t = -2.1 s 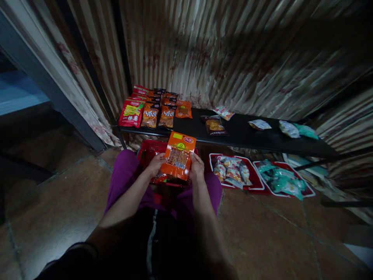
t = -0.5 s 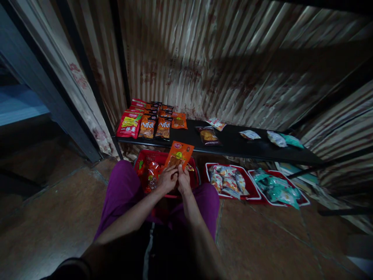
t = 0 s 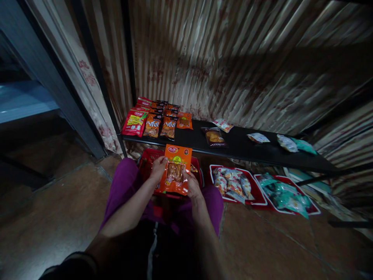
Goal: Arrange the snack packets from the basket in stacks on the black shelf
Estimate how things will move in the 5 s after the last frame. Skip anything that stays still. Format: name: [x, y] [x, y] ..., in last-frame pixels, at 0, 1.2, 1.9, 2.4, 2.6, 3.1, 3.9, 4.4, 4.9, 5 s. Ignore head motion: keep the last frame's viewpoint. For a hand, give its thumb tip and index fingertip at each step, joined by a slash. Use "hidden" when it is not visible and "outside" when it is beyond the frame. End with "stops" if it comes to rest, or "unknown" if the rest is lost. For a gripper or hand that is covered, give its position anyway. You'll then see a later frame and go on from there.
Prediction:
orange snack stick packet: [175, 170] [176, 172] [175, 159] [179, 155] [180, 155] [184, 156] [184, 156] [187, 154] [192, 140] [192, 137]
left hand: [168, 158]/[169, 158] [170, 165]/[169, 166] [169, 154]/[169, 155] [174, 166]/[174, 156] [176, 167]/[176, 155] [181, 165]/[180, 157] [180, 164]/[179, 161] [181, 160]/[179, 160] [183, 147]/[183, 143] [183, 145]/[182, 138]

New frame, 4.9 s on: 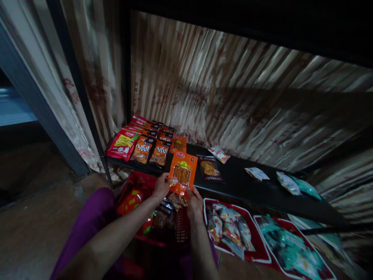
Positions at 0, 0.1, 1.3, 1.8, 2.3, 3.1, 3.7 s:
orange snack stick packet: [182, 173] [183, 170] [181, 145] [180, 147] stops
left hand: [171, 181]/[172, 176] [172, 177]/[172, 168] [176, 156]/[178, 149] [175, 158]/[176, 151] [178, 159]/[178, 151] [181, 164]/[182, 156] [181, 163]/[180, 156]

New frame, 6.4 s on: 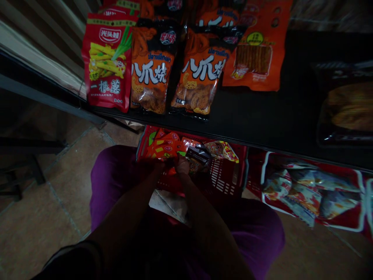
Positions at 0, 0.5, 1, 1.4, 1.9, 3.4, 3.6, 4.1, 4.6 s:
orange snack stick packet: [169, 148] [186, 166] [184, 201] [176, 221] [178, 235] [177, 266] [172, 248] [177, 224] [181, 231]
right hand: [175, 160]/[176, 155] [190, 172]/[190, 169] [198, 207]/[198, 195] [200, 229]/[199, 213] [219, 244]/[216, 219] [245, 279]/[241, 255] [223, 275]/[221, 238] [194, 265]/[203, 246] outside/[203, 259]

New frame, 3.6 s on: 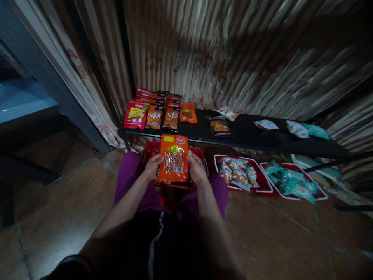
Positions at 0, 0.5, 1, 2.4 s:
orange snack stick packet: [173, 159] [174, 146] [175, 146] [179, 147]
left hand: [167, 158]/[166, 157] [166, 147]/[165, 147] [167, 149]/[166, 148] [171, 137]/[164, 133]
right hand: [188, 154]/[187, 153] [181, 162]/[184, 161] [181, 163]/[184, 162] [186, 163]/[183, 161]

